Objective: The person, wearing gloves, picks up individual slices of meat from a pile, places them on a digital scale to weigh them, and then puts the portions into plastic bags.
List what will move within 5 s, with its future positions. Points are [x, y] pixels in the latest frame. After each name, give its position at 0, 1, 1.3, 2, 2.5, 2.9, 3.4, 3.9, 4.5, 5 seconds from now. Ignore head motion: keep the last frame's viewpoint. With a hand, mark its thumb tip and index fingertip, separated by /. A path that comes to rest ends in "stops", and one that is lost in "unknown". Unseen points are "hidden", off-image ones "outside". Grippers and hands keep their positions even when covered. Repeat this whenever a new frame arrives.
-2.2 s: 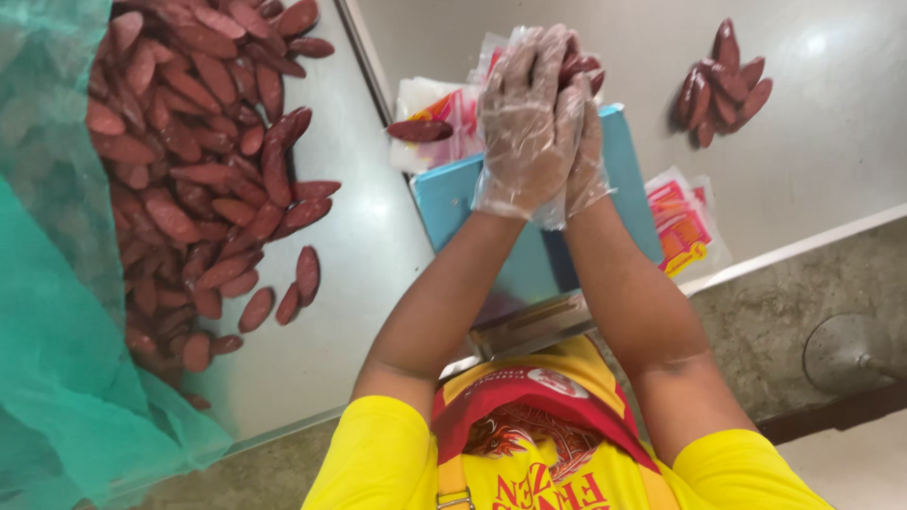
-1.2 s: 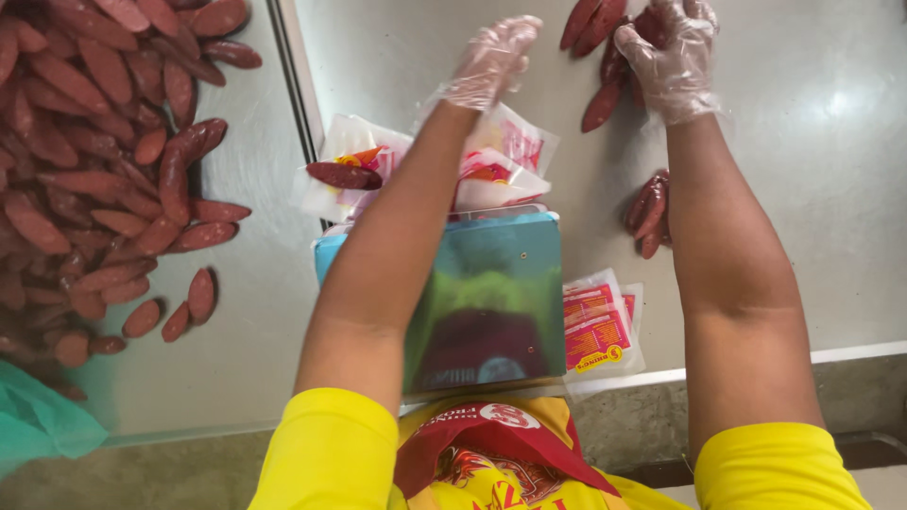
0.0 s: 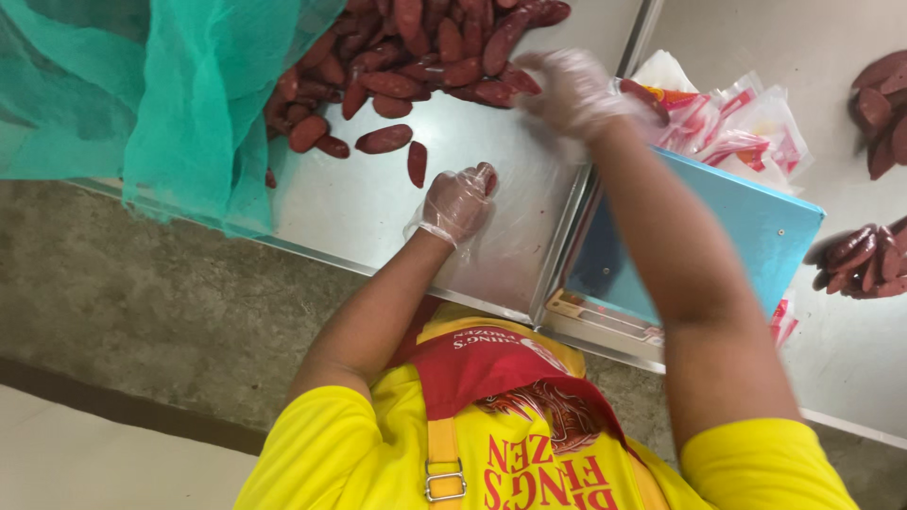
bunch of red sausage slices: hidden [480, 57] [483, 57] [480, 17] [517, 121] [703, 240] [699, 266] stops
left hand: [482, 190]/[482, 181] [396, 158]/[380, 146] [358, 171]/[359, 161] [417, 136]/[401, 95] [473, 125]/[470, 112] [619, 202]/[624, 186] [632, 204]/[643, 172] [409, 189]/[406, 186] [423, 207]/[424, 203] [385, 129]/[384, 89]
right hand: [527, 100]/[526, 63] [499, 62]/[511, 38] [490, 81]/[495, 64] [484, 49]/[496, 35] [529, 128]/[524, 118] [666, 235]/[680, 217] [742, 325]/[768, 313] [622, 389]/[617, 382] [591, 362]/[588, 353] [579, 365]/[573, 358]

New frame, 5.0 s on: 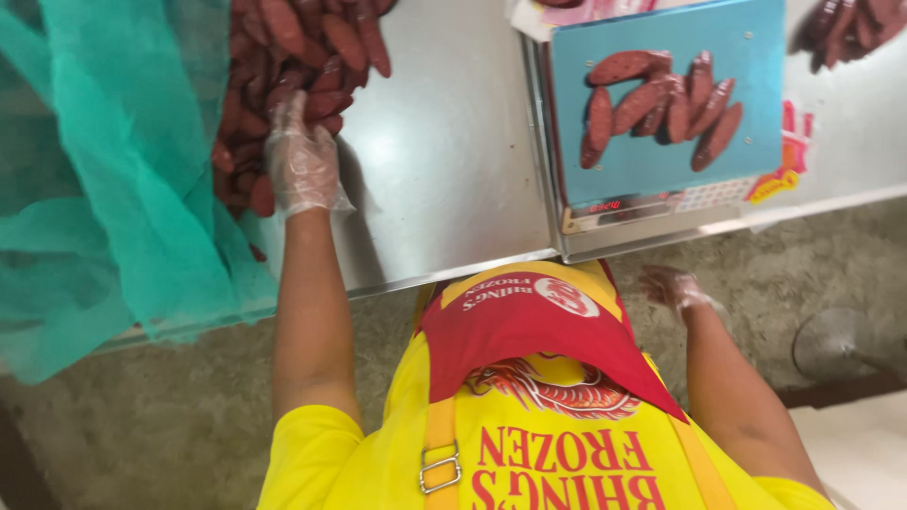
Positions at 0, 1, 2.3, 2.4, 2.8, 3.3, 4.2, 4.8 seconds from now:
bunch of red sausage slices: [658, 105] [658, 105] [658, 105] [658, 105] [658, 105] [658, 105] [645, 97] [643, 83]
red sausage slice: [716, 136] [716, 136] [813, 118] [663, 153] [370, 171] [278, 142] stops
red sausage slice: [323, 105] [405, 113] [709, 59] [709, 59] [709, 59] hidden hidden hidden
left hand: [325, 128]/[304, 93] [384, 119]/[395, 125] [557, 96]/[543, 68] [541, 131]/[542, 118] [393, 173]/[370, 151] [474, 150]/[457, 109] [579, 102]/[569, 72] [597, 66]/[594, 31]
right hand: [646, 264]/[639, 261] [696, 142]/[739, 115] [801, 110]/[797, 101] [663, 150]/[666, 118] [506, 238]/[491, 200] [649, 90]/[672, 55] [637, 95]/[707, 76] [677, 76]/[689, 60]

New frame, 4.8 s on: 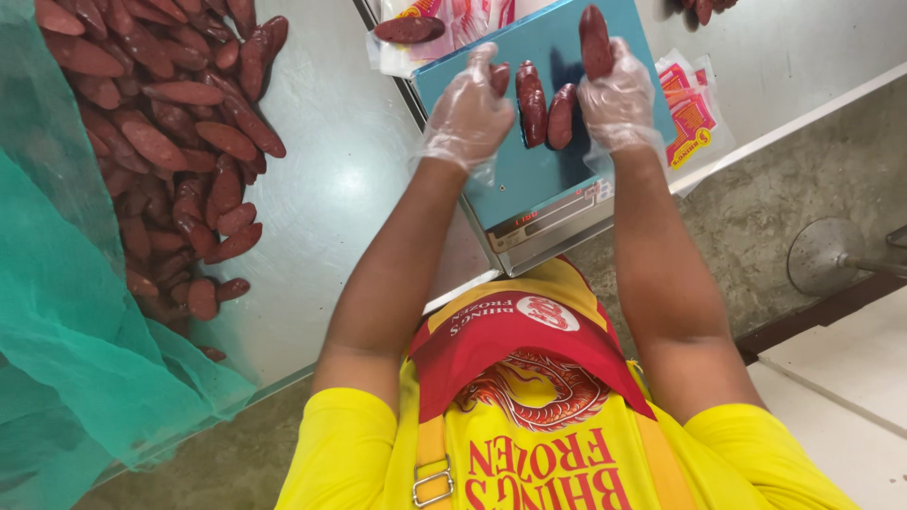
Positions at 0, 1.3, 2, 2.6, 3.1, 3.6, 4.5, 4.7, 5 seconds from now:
bunch of red sausage slices: [546, 99] [499, 64] outside outside outside outside outside hidden hidden
bunch of red sausage slices: hidden hidden hidden hidden hidden [181, 190] [188, 272] [206, 268] [233, 240]
few red sausage slices: hidden hidden hidden hidden hidden hidden hidden [276, 245] [254, 236]
left hand: [501, 90]/[490, 56] [480, 69]/[461, 16] outside [261, 204]/[265, 208] [234, 211]/[214, 206] [255, 174]/[212, 169] [253, 254]/[260, 224] [259, 246]/[259, 236] [269, 245]/[261, 240]
right hand: [587, 73]/[594, 54] [544, 65]/[532, 14] outside outside outside [238, 122]/[254, 90] [279, 213]/[275, 199] [297, 221]/[294, 209] [303, 206]/[294, 192]

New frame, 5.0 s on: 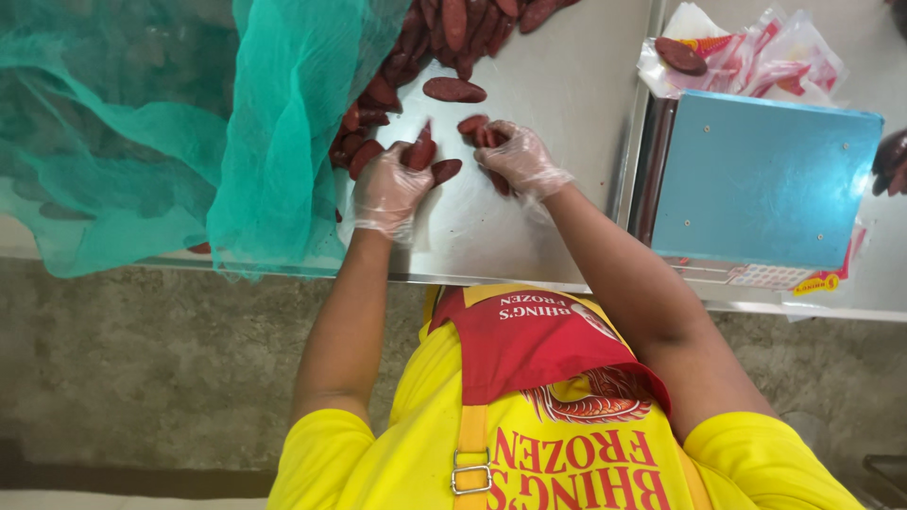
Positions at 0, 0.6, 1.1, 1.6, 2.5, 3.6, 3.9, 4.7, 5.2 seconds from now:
bunch of red sausage slices: [489, 149] [707, 190] [815, 187] [809, 209] stops
few red sausage slices: [421, 153] [548, 135] [702, 143] [682, 162] [758, 161] [733, 184] [726, 154] hidden hidden
left hand: [431, 169]/[420, 160] [561, 172]/[559, 142] [709, 186]/[707, 155] [697, 195]/[690, 160] [775, 191]/[770, 174] [742, 180]/[737, 173] [724, 174]/[725, 155] [722, 188]/[706, 176] [744, 178]/[727, 158]
right hand: [478, 154]/[475, 137] [666, 197]/[670, 177] [787, 181]/[815, 151] [841, 313]/[864, 304] [671, 362]/[671, 352] [651, 375]/[645, 366] [648, 379]/[643, 369] [643, 369]/[637, 360] [641, 368]/[636, 360]

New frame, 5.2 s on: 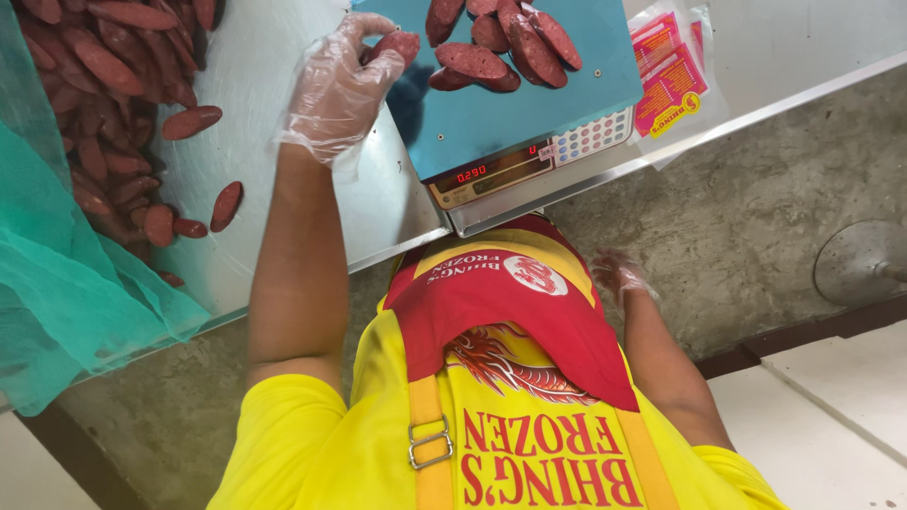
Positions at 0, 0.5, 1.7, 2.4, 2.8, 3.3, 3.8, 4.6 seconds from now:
red sausage slice: [395, 50] [368, 72] [432, 75] [424, 67] hidden hidden hidden hidden
red sausage slice: [191, 122] [191, 122] [191, 122] [191, 122] [191, 122] [234, 117] [191, 177] [191, 177]
left hand: [409, 52]/[393, 38] [373, 82]/[363, 62] [352, 71]/[328, 54] [424, 55]/[397, 9] [386, 56]/[383, 43] [244, 185]/[195, 104] [330, 76]/[323, 62] [299, 102]/[304, 101]
right hand: [600, 254]/[597, 246] [600, 242]/[597, 235] [608, 221]/[608, 215] [609, 235]/[606, 229] [608, 230]/[608, 224] [603, 234]/[603, 229] [594, 232]/[594, 225] [603, 219]/[599, 215]

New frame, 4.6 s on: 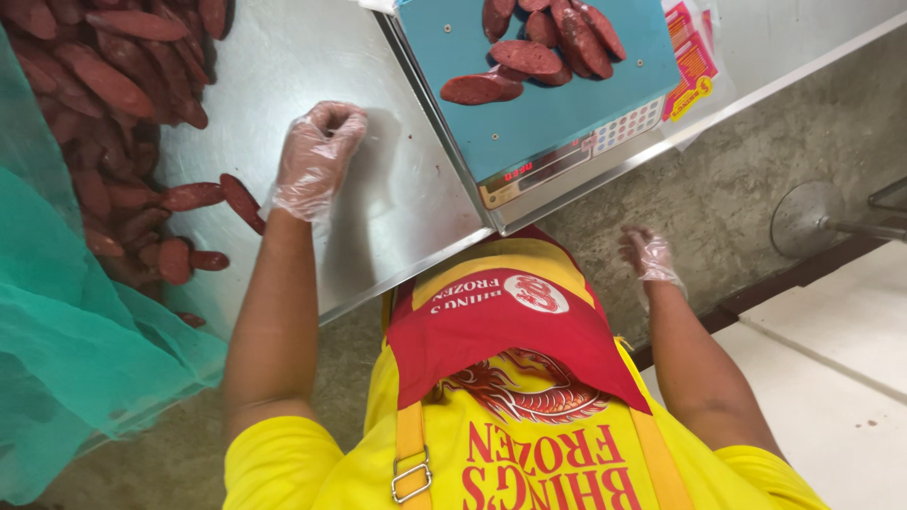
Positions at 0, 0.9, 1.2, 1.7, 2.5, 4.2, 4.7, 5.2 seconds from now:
bunch of red sausage slices: [550, 40] [546, 34] [538, 33] [559, 40] outside outside outside hidden
red sausage slice: [480, 89] [479, 101] [464, 25] hidden hidden hidden hidden hidden
left hand: [361, 120]/[363, 118] [467, 109]/[471, 73] [482, 11]/outside [548, 46]/[521, 32] [514, 47]/[491, 1] outside [341, 209]/[331, 190] [307, 233]/[298, 227]
right hand: [625, 224]/[619, 220] [545, 112]/outside [538, 118]/outside [563, 69]/outside outside outside unknown

